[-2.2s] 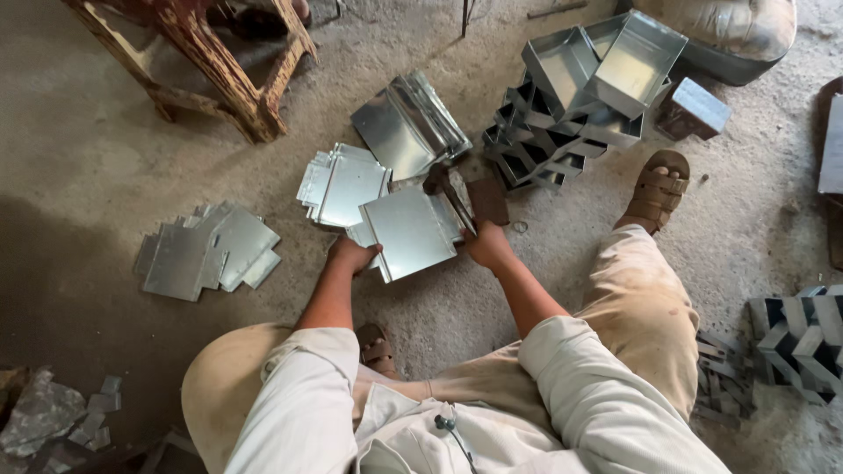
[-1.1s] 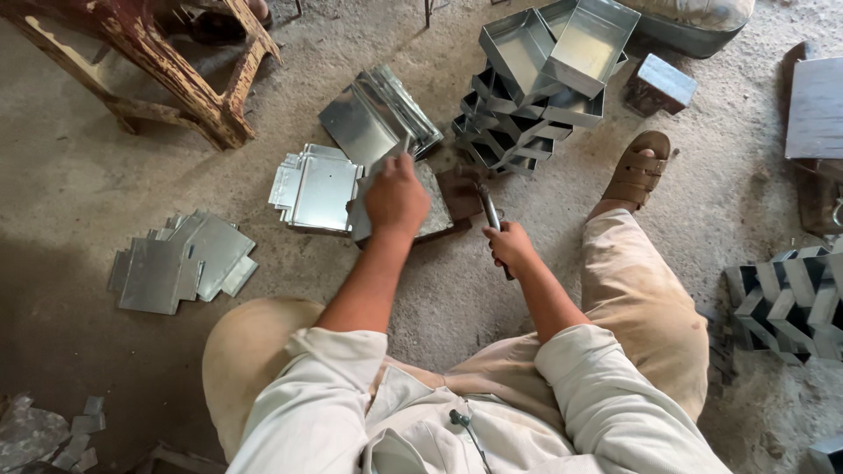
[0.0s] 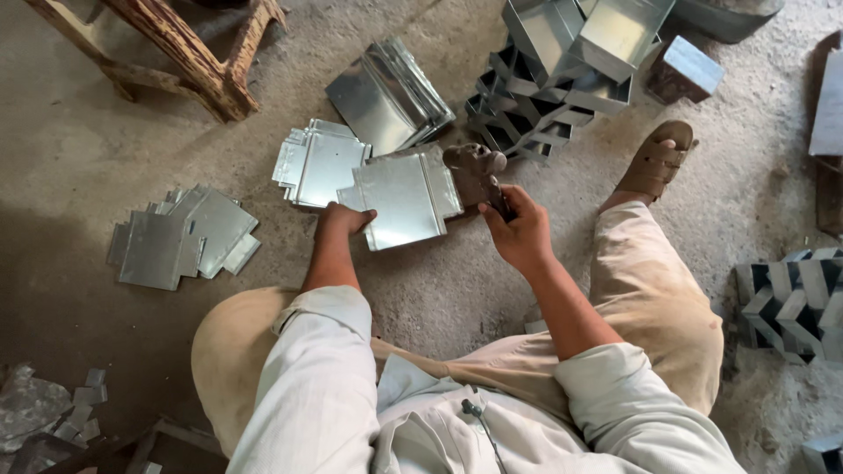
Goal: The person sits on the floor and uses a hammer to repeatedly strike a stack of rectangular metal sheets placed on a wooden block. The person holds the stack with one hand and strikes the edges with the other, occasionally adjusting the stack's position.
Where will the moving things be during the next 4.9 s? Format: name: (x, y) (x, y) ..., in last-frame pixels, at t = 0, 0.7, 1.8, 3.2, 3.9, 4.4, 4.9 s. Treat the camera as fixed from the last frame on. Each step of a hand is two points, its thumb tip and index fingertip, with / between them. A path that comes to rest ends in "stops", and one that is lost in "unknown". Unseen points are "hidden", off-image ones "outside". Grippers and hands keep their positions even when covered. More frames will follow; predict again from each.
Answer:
ball-peen hammer: (487, 182) (664, 270) (554, 129) (479, 198) (447, 203) (475, 195) (569, 229)
notched metal sheet with tabs: (399, 199) (373, 184) (377, 181) (384, 186) (383, 191) stops
left hand: (374, 215)/(335, 213) (350, 201)/(322, 195) (350, 202)/(317, 202) (354, 204)/(324, 200) (358, 203)/(329, 199) (357, 205)/(334, 203) (358, 207)/(334, 205)
right hand: (484, 205)/(492, 197) (582, 239)/(586, 226) (515, 162)/(516, 171) (464, 210)/(467, 196) (464, 229)/(467, 210) (464, 217)/(466, 202) (502, 203)/(510, 197)

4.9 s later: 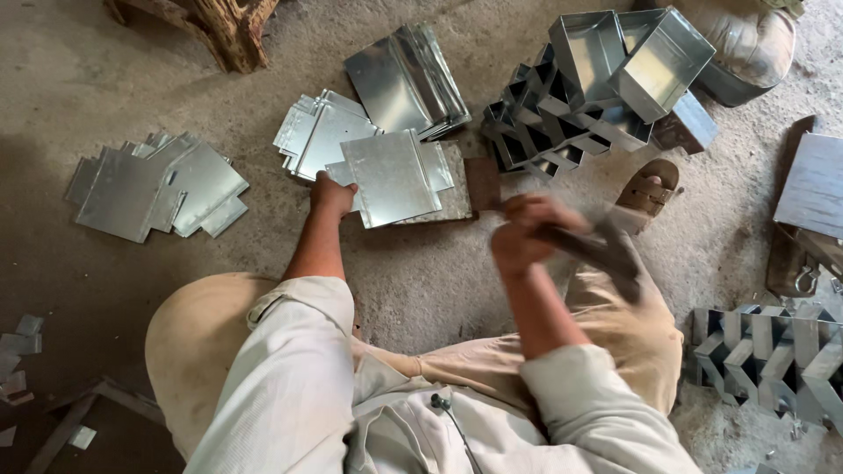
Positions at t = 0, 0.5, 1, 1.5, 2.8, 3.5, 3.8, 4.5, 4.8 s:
ball-peen hammer: (582, 246) (644, 217) (609, 139) (488, 157) (635, 107) (546, 121) (457, 188) (462, 177) (627, 186)
left hand: (356, 186)/(330, 179) (362, 186)/(333, 175) (359, 188)/(333, 177) (366, 189)/(324, 164) (365, 193)/(321, 164) (367, 195)/(325, 165) stops
right hand: (522, 210)/(531, 206) (569, 194)/(564, 202) (543, 181)/(551, 181) (492, 188)/(499, 177) (614, 149)/(575, 153) (551, 152)/(532, 170) (456, 204)/(460, 209) (464, 195)/(472, 179) (568, 184)/(556, 174)

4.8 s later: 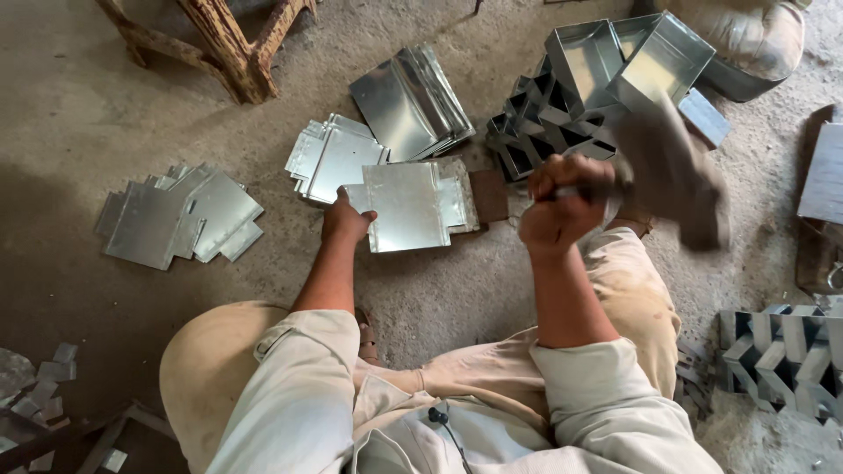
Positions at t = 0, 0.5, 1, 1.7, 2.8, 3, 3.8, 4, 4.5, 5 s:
ball-peen hammer: (619, 184) (528, 119) (485, 149) (508, 95) (473, 171) (524, 120) (500, 247) (502, 256) (574, 160) (620, 246)
notched metal sheet with tabs: (404, 205) (403, 204) (401, 206) (402, 209) (401, 213) (401, 213) (418, 221) (414, 213) (412, 197) (409, 209)
left hand: (374, 215)/(336, 184) (370, 214)/(335, 185) (369, 218)/(337, 190) (368, 220)/(335, 187) (367, 225)/(334, 192) (367, 225)/(333, 191) (384, 202)/(370, 203) (387, 183)/(379, 187) (355, 216)/(367, 202) (380, 218)/(343, 207)
right hand: (560, 187)/(548, 177) (518, 165)/(515, 175) (479, 183)/(484, 187) (501, 158)/(507, 155) (483, 210)/(491, 195) (500, 182)/(512, 173) (495, 270)/(501, 273) (494, 274)/(502, 285) (541, 220)/(546, 217) (551, 235)/(563, 231)

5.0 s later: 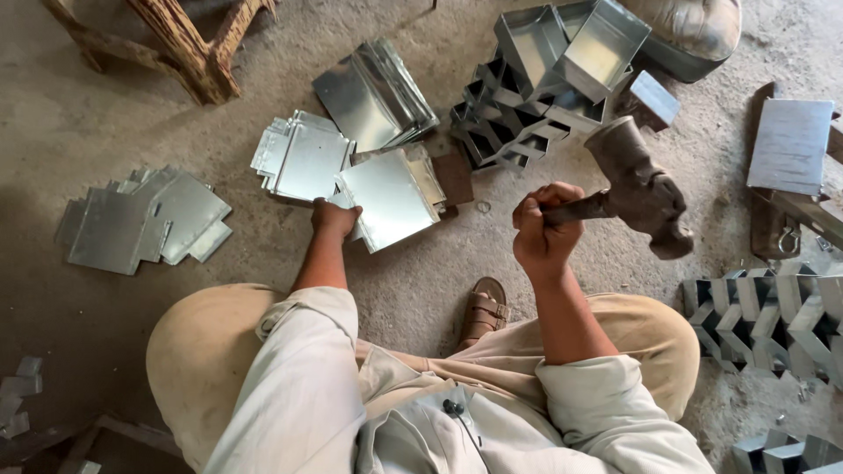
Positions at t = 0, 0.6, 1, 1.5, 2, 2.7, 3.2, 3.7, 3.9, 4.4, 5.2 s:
ball-peen hammer: (599, 204) (437, 196) (522, 139) (536, 134) (452, 170) (456, 145) (443, 171) (438, 187) (508, 125) (472, 130) (510, 168)
notched metal sheet with tabs: (389, 199) (353, 174) (360, 169) (364, 172) (369, 176) (373, 175) (375, 185) (375, 183) (379, 186) (377, 186) (374, 192)
left hand: (360, 208)/(321, 199) (331, 192)/(278, 190) (353, 188)/(306, 160) (357, 189)/(320, 162) (356, 193)/(323, 165) (368, 197)/(331, 165) (368, 206)/(337, 170) (368, 207)/(339, 170) (367, 207)/(340, 171) (366, 210)/(340, 176) (361, 217)/(335, 183)
right hand: (534, 200)/(546, 195) (452, 228)/(455, 214) (496, 185)/(489, 193) (512, 177)/(497, 184) (461, 196)/(470, 214) (466, 170)/(463, 182) (449, 192)/(449, 199) (441, 207)/(451, 219) (516, 146)/(503, 166) (472, 165)/(470, 181) (481, 187)/(476, 176)

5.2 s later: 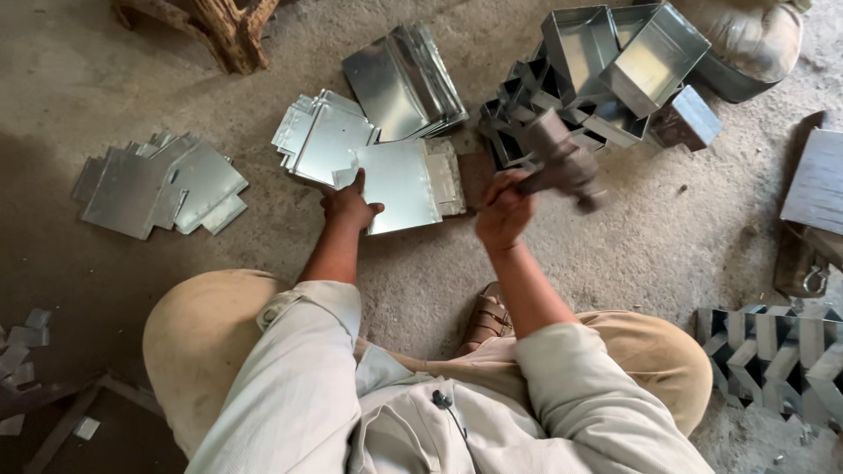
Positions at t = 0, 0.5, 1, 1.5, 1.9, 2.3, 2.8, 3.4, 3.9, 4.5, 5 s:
ball-peen hammer: (543, 178) (561, 136) (542, 108) (465, 126) (446, 174) (494, 144) (501, 117) (469, 127) (426, 150) (455, 139) (483, 144)
notched metal sheet with tabs: (398, 186) (397, 189) (393, 191) (388, 192) (392, 191) (390, 196) (387, 193) (383, 195) (382, 193) (374, 176) (374, 173)
left hand: (382, 209)/(359, 172) (382, 212)/(362, 173) (377, 215)/(357, 176) (374, 219)/(353, 179) (377, 221)/(356, 180) (376, 223)/(356, 182) (372, 221)/(353, 180) (369, 223)/(348, 181) (368, 220)/(348, 178) (359, 203)/(336, 167) (359, 199)/(335, 165)
right hand: (510, 195)/(505, 182) (513, 169)/(508, 167) (511, 150)/(507, 160) (464, 163)/(472, 163) (455, 195)/(467, 187) (467, 170)/(478, 165) (471, 153)/(481, 152) (455, 159)/(466, 149) (441, 195)/(446, 182) (454, 184)/(462, 171) (470, 188)/(478, 178)

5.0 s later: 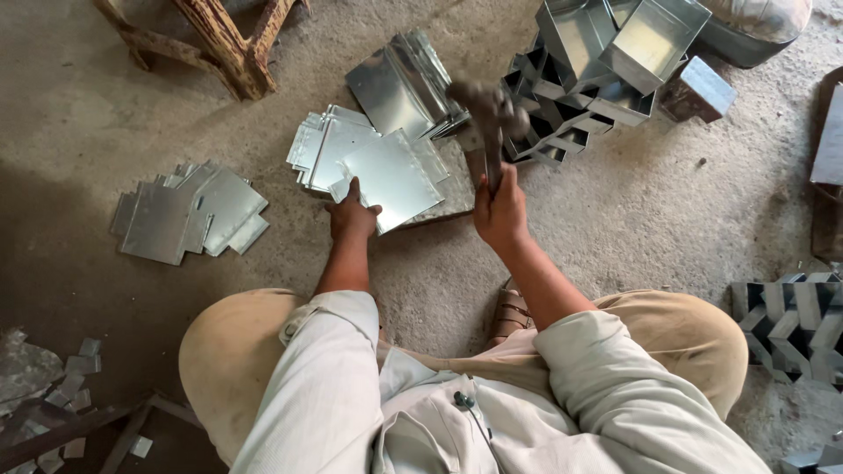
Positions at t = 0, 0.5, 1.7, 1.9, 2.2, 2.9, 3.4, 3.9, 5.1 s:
ball-peen hammer: (491, 138) (489, 175) (561, 107) (558, 131) (517, 137) (481, 153) (478, 146) (475, 155) (470, 157)
notched metal sheet with tabs: (391, 180) (387, 177) (411, 192) (407, 191) (402, 193) (384, 182) (385, 190) stops
left hand: (379, 208)/(352, 178) (372, 205)/(343, 176) (357, 210)/(369, 197) (353, 214)/(329, 194) (370, 207)/(353, 205) (357, 195)/(318, 189) (357, 200)/(324, 192) (356, 199)/(314, 188) (357, 200)/(321, 184)
right hand: (484, 184)/(491, 173) (491, 219)/(497, 208) (534, 150)/(543, 152) (538, 150)/(542, 153) (509, 167)/(519, 155) (483, 182)/(488, 169) (478, 178)/(485, 161) (479, 184)/(481, 172) (475, 186)/(475, 178)

